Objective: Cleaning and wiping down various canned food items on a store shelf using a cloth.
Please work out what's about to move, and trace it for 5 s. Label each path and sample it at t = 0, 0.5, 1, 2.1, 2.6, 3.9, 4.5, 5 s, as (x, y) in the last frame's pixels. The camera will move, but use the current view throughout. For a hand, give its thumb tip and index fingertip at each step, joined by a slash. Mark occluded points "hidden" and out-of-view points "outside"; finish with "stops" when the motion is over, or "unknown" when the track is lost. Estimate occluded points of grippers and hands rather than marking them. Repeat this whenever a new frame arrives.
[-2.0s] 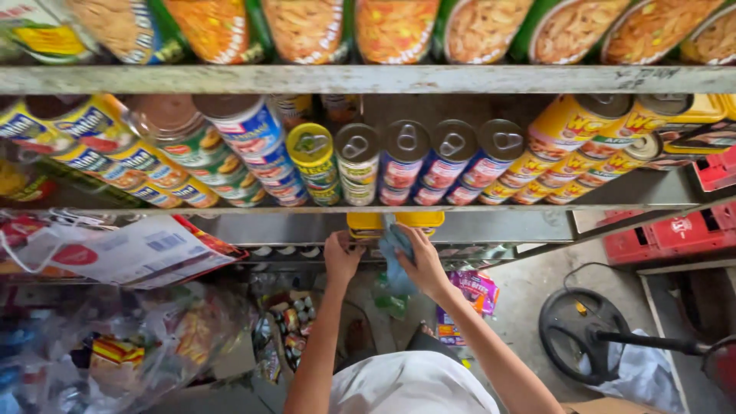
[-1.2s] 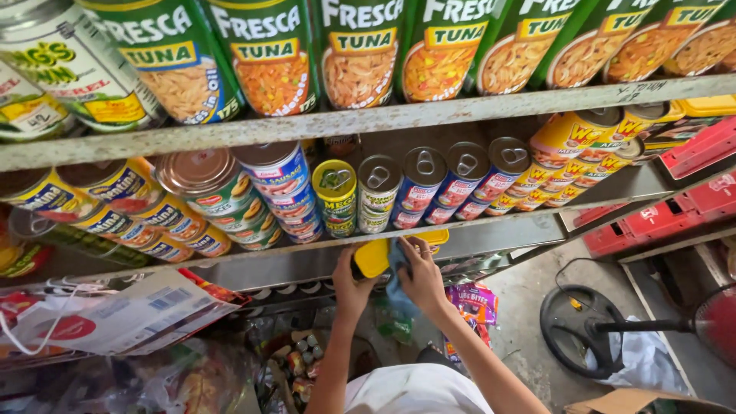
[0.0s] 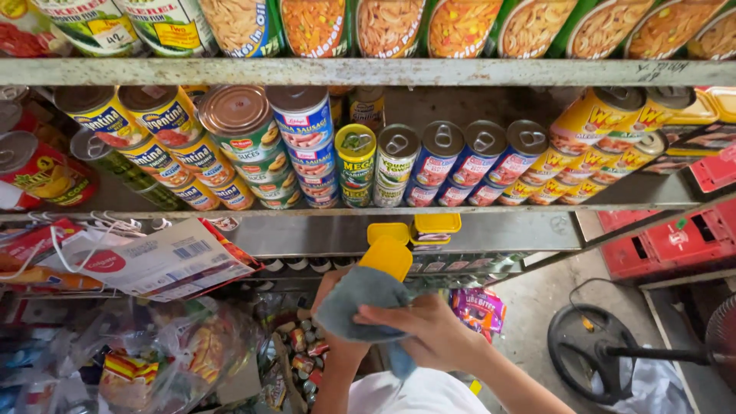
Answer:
blue-grey cloth: (359, 305) (386, 278) (412, 250) (392, 287) (382, 268) (345, 269) (390, 242) (396, 262)
black rectangular meat can with yellow lid: (381, 267) (360, 299) (387, 314) (363, 322) (367, 309) (347, 299) (379, 293) (361, 281)
left hand: (379, 289)/(364, 272) (380, 306)/(358, 279) (401, 323)/(368, 295) (392, 314)/(361, 292) (394, 310)/(359, 287) (354, 291)/(345, 274) (353, 292)/(352, 279) (349, 292)/(365, 278)
right hand: (413, 338)/(368, 318) (409, 322)/(373, 306) (444, 285)/(409, 267) (433, 317)/(397, 314) (419, 308)/(372, 285) (354, 316)/(332, 282) (409, 287)/(403, 251) (376, 308)/(385, 280)

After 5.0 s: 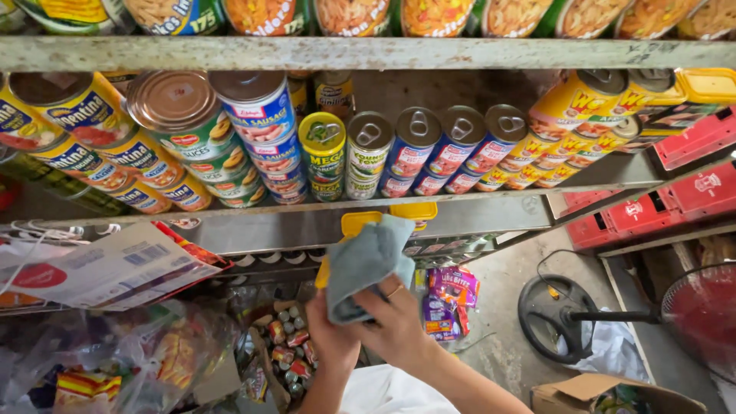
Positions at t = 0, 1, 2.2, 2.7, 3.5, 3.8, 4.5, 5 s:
blue-grey cloth: (368, 265) (380, 255) (356, 277) (383, 256) (442, 256) (467, 246) (522, 231) (514, 264)
black rectangular meat can with yellow lid: (333, 282) (347, 299) (325, 291) (354, 295) (393, 273) (435, 274) (506, 277) (483, 289)
left hand: (322, 296)/(338, 279) (300, 297)/(339, 272) (321, 291)/(339, 273) (309, 289)/(339, 267) (383, 260)/(377, 251) (430, 267)/(418, 246) (490, 264)/(488, 245) (467, 260)/(479, 246)
right hand: (350, 315)/(357, 286) (385, 273)/(382, 237) (357, 307)/(346, 270) (380, 275)/(380, 253) (432, 259)/(439, 237) (469, 251)/(456, 240) (530, 240)/(508, 233) (523, 287)/(522, 260)

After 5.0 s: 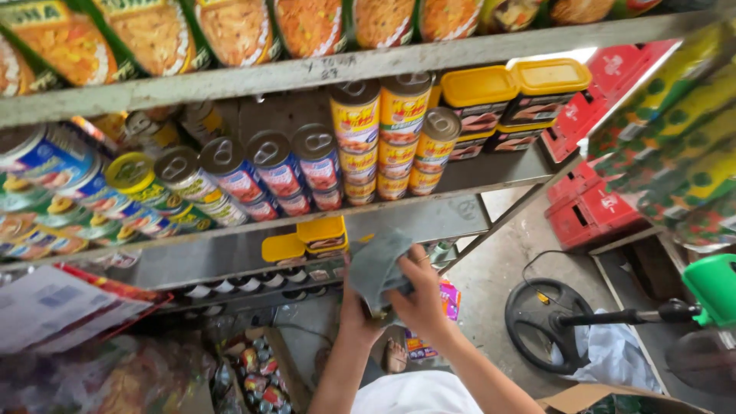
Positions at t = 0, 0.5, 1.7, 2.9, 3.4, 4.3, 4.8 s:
blue-grey cloth: (379, 267) (365, 268) (365, 309) (389, 244) (386, 286) (406, 275) (402, 317)
black rectangular meat can with yellow lid: (375, 294) (355, 289) (362, 275) (388, 305) (377, 310) (370, 310) (379, 331)
left hand: (353, 266)/(373, 251) (330, 278)/(354, 262) (340, 273)/(368, 263) (399, 310)/(367, 286) (388, 306)/(365, 300) (388, 322)/(347, 296) (404, 326)/(374, 301)
right hand: (391, 290)/(385, 262) (378, 299)/(366, 272) (406, 322)/(374, 311) (400, 269)/(390, 243) (378, 310)/(390, 293) (399, 285)/(418, 279) (404, 347)/(408, 330)

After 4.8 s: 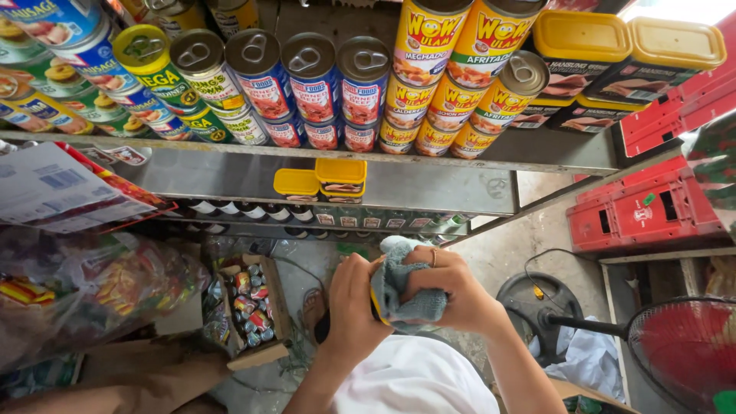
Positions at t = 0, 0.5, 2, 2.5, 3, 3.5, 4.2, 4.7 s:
blue-grey cloth: (408, 287) (411, 264) (413, 296) (416, 272) (436, 259) (363, 247) (447, 270) (485, 284)
black rectangular meat can with yellow lid: (381, 294) (391, 298) (382, 297) (391, 304) (370, 274) (341, 270) (392, 256) (504, 221)
left hand: (407, 296)/(384, 264) (407, 293)/(384, 271) (406, 304)/(383, 272) (403, 304)/(381, 285) (393, 290)/(356, 260) (362, 266)/(339, 252) (386, 247)/(368, 229) (490, 248)/(472, 194)
right hand: (403, 317)/(412, 302) (395, 279)/(412, 272) (402, 325)/(417, 304) (393, 283)/(403, 273) (447, 231)/(441, 228) (369, 266)/(373, 227) (460, 246)/(449, 230) (518, 252)/(531, 215)

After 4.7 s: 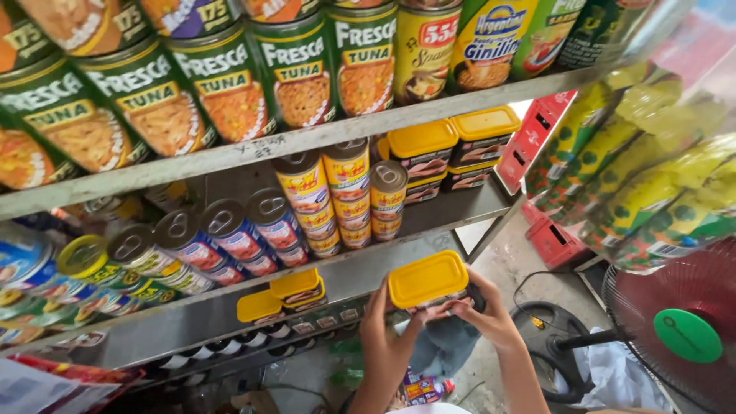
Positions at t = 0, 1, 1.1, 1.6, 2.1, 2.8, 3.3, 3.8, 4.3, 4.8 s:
blue-grey cloth: (444, 343) (446, 252) (445, 253) (455, 267) (452, 268) (352, 329) (334, 329) (371, 346) (336, 333) (332, 360)
black rectangular meat can with yellow lid: (428, 284) (434, 196) (432, 196) (430, 193) (430, 201) stops
black rectangular meat can with yellow lid: (297, 286) (297, 286) (297, 286) (297, 286) (297, 286) (297, 286) (305, 289) (331, 310) (336, 330) (343, 356)
left hand: (424, 311)/(392, 273) (427, 232)/(407, 203) (431, 235)/(403, 206) (444, 252)/(411, 219) (447, 259)/(414, 226) (300, 310)/(295, 302) (309, 303)/(283, 289) (345, 322)/(319, 299) (368, 348)/(350, 337) (361, 363)/(331, 344)
right hand: (456, 303)/(455, 267) (443, 212)/(454, 202) (440, 214)/(452, 205) (452, 228)/(458, 205) (450, 239)/(456, 208) (336, 291)/(338, 287) (324, 280)/(325, 287) (359, 298)/(357, 302) (330, 376)/(330, 313) (331, 405)/(324, 332)

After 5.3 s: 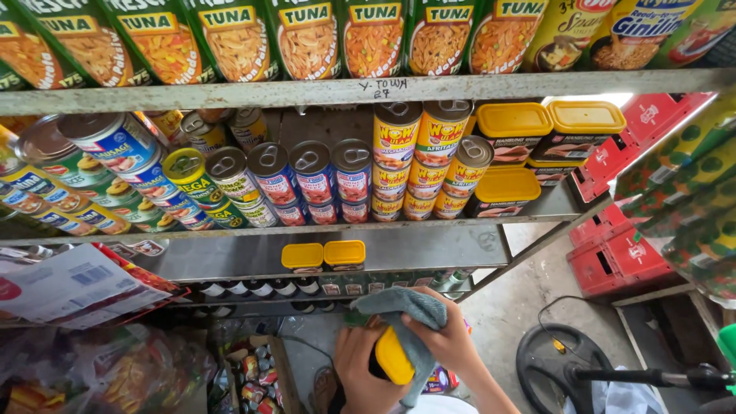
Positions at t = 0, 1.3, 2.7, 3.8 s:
blue-grey cloth: (405, 310) (437, 348) (416, 303) (435, 303)
black rectangular meat can with yellow lid: (391, 354) (404, 383) (399, 347) (377, 312)
left hand: (410, 357)/(384, 329) (396, 382)/(391, 349) (419, 355)/(395, 325) (396, 332)/(361, 303)
right hand: (402, 319)/(400, 295) (443, 355)/(441, 320) (413, 307)/(418, 288) (454, 269)/(452, 262)

